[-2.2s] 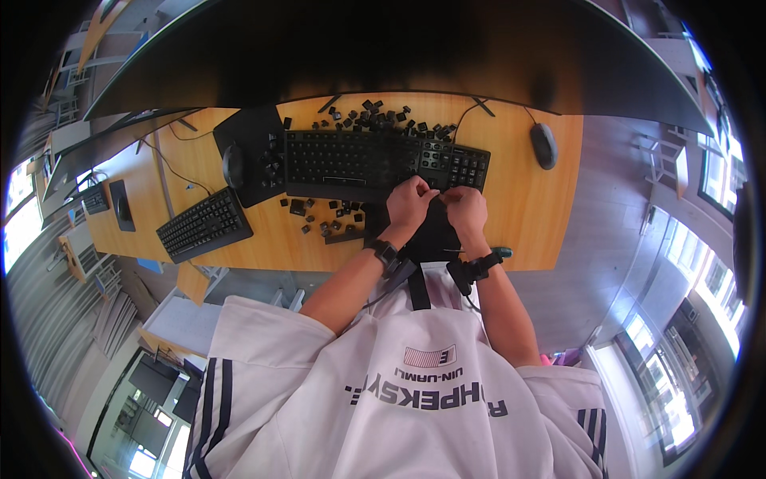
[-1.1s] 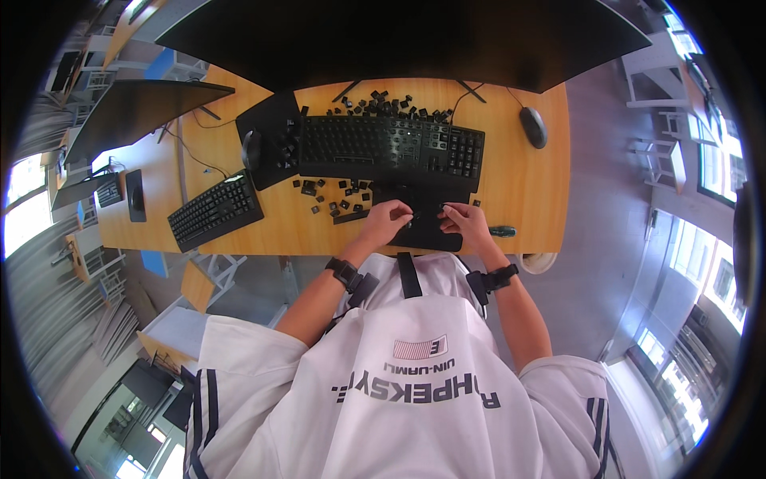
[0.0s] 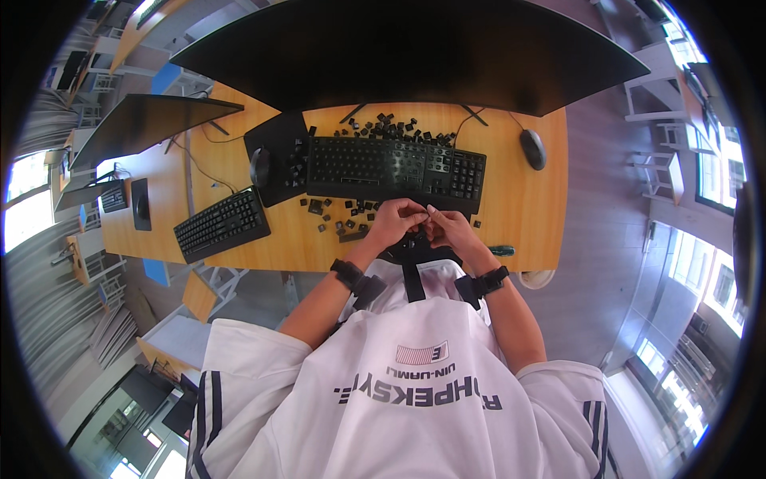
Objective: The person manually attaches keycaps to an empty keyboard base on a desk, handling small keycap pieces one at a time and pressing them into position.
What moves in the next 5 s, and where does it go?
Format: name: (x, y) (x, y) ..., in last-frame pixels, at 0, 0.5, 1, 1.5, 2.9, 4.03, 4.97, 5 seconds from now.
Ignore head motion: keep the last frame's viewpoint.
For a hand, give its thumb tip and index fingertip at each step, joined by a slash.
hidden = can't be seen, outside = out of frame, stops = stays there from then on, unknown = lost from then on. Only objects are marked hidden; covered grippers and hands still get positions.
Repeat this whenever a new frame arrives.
small black keycap: (426, 212) (430, 196) (429, 197) (428, 194) (428, 193) (428, 192) hidden hidden
left hand: (425, 212)/(424, 212) (429, 193)/(426, 194) (429, 195)/(426, 197) (426, 195)/(423, 198) (428, 194)/(425, 200) (429, 196)/(424, 202) (408, 227)/(405, 226) (407, 229)/(405, 229)
right hand: (431, 207)/(427, 224) (435, 196)/(436, 197) (435, 200)/(437, 205) (435, 196)/(434, 190) (438, 200)/(434, 190) (434, 196)/(433, 189) (503, 234)/(506, 231) (499, 236)/(502, 231)

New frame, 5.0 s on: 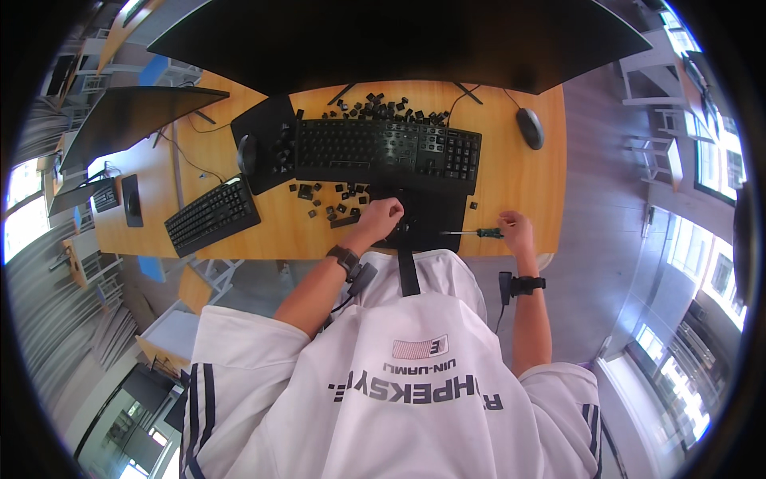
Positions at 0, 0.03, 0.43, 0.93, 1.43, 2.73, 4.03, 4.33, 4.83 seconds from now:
left hand: (401, 211)/(398, 211) (400, 214)/(398, 213) (380, 228)/(377, 227) (370, 236)/(369, 236) (388, 224)/(387, 224) (397, 229)/(403, 226) (404, 226)/(408, 229) (401, 226)/(405, 228) (399, 237)/(401, 222)
right hand: (500, 217)/(502, 214) (495, 219)/(499, 214) (463, 207)/(471, 194) (413, 222)/(413, 211) (416, 229)/(412, 221) (411, 229)/(412, 221) (406, 237)/(412, 224) stops

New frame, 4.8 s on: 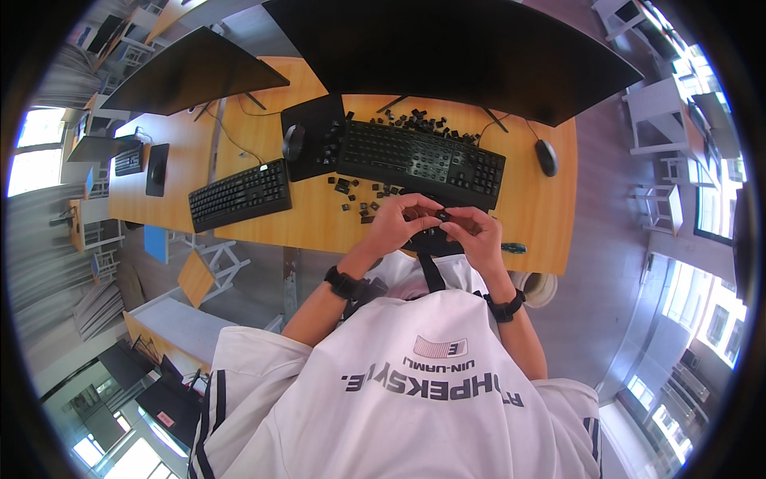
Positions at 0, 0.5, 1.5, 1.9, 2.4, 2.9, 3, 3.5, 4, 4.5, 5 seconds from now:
small black keycap: (442, 216) (441, 215) (423, 217) (417, 216) (419, 215) (440, 222) (444, 221) (455, 230) (463, 219) (450, 220) (453, 221)
left hand: (436, 222)/(438, 210) (436, 223)/(438, 210) (417, 220)/(417, 213) (412, 220)/(413, 211) (415, 219)/(417, 211) (435, 225)/(437, 216) (439, 225)/(441, 216) (440, 230)/(439, 223) (434, 221)/(432, 208) stops
right hand: (446, 223)/(446, 211) (448, 225)/(449, 209) (424, 222)/(429, 214) (420, 221)/(422, 213) (423, 219)/(425, 213) (445, 228)/(446, 219) (449, 229)/(450, 219) (458, 235)/(459, 227) (464, 224)/(467, 219) (455, 224)/(457, 217) (453, 224)/(458, 217)

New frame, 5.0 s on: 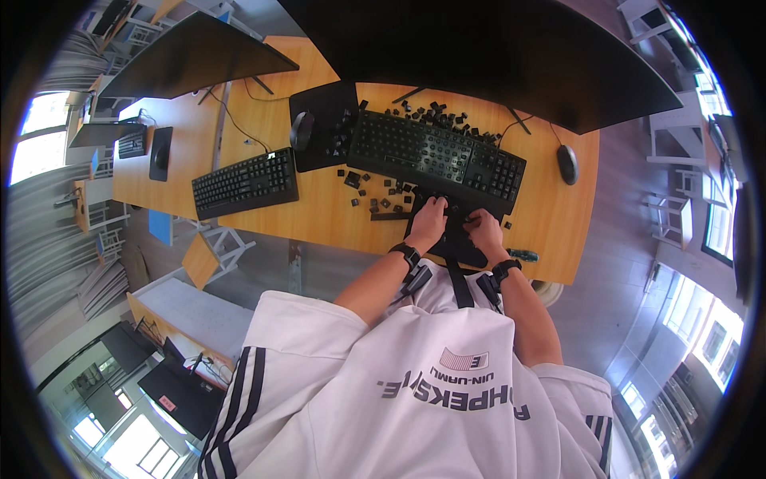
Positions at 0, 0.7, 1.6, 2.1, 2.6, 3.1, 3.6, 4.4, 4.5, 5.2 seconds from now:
small black keycap: (467, 220) (466, 219) (459, 194) (456, 182) (457, 182) (460, 182) hidden hidden hidden hidden
wide black keycap: hidden hidden hidden hidden hidden hidden hidden (463, 211) (466, 217) (471, 246)
left hand: (447, 216)/(446, 204) (449, 215)/(445, 205) (456, 193)/(451, 190) (456, 182)/(451, 182) (454, 179)/(449, 184) (454, 179)/(451, 183) (426, 200)/(423, 196) (455, 221)/(456, 211) (457, 224)/(460, 214) (461, 251)/(465, 236)
right hand: (467, 224)/(472, 217) (465, 222)/(468, 215) (465, 197)/(466, 191) (464, 184)/(464, 181) (463, 181)/(464, 180) (465, 182)/(469, 181) (472, 211)/(471, 205) (469, 222)/(469, 212) (473, 226)/(472, 213) (485, 258)/(491, 242)

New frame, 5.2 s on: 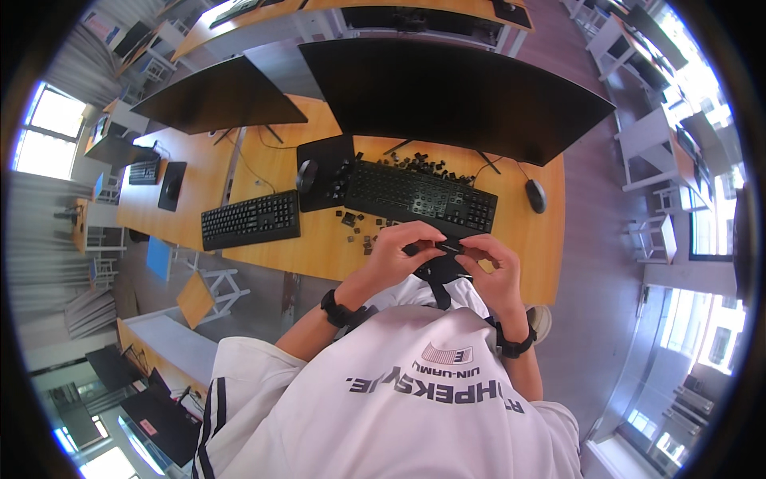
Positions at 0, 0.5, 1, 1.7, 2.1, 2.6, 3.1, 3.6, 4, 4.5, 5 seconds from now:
wide black keycap: (449, 247) (450, 241) (450, 234) (443, 211) (442, 200) stops
left hand: (441, 251)/(443, 237) (437, 246)/(442, 232) (439, 237)/(440, 228) (435, 210)/(435, 206) (438, 200)/(434, 198) stops
right hand: (462, 257)/(465, 243) (458, 253)/(462, 241) (458, 240)/(458, 231) (449, 216)/(451, 209) (448, 205)/(451, 204) stops

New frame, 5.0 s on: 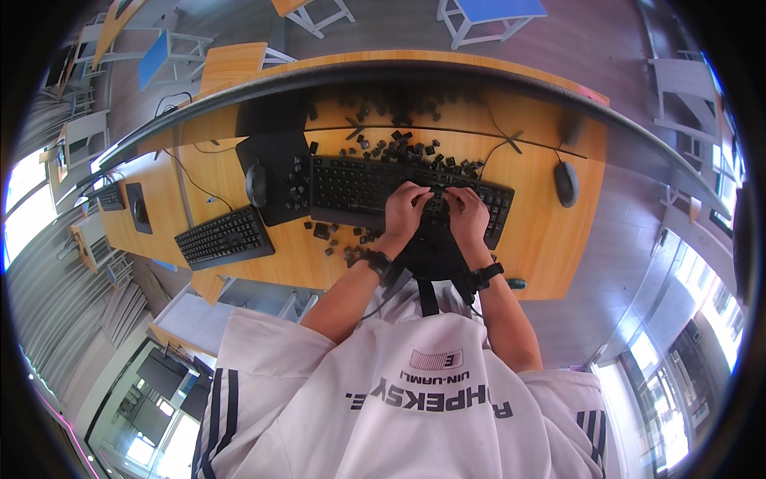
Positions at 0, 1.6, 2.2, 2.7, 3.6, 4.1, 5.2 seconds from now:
black keycap: hidden hidden hidden (431, 240) (412, 287) (415, 305) (433, 226)
left hand: (430, 192)/(426, 189) (398, 222)/(391, 224) (397, 266)/(394, 262) (390, 264)/(389, 259) (403, 288)/(408, 281) (404, 305)/(412, 297) (425, 229)/(423, 222)
right hand: (448, 194)/(450, 191) (468, 224)/(469, 221) (424, 255)/(429, 242) (428, 242)/(435, 230) (418, 291)/(418, 281) (427, 309)/(420, 297) (443, 230)/(448, 223)

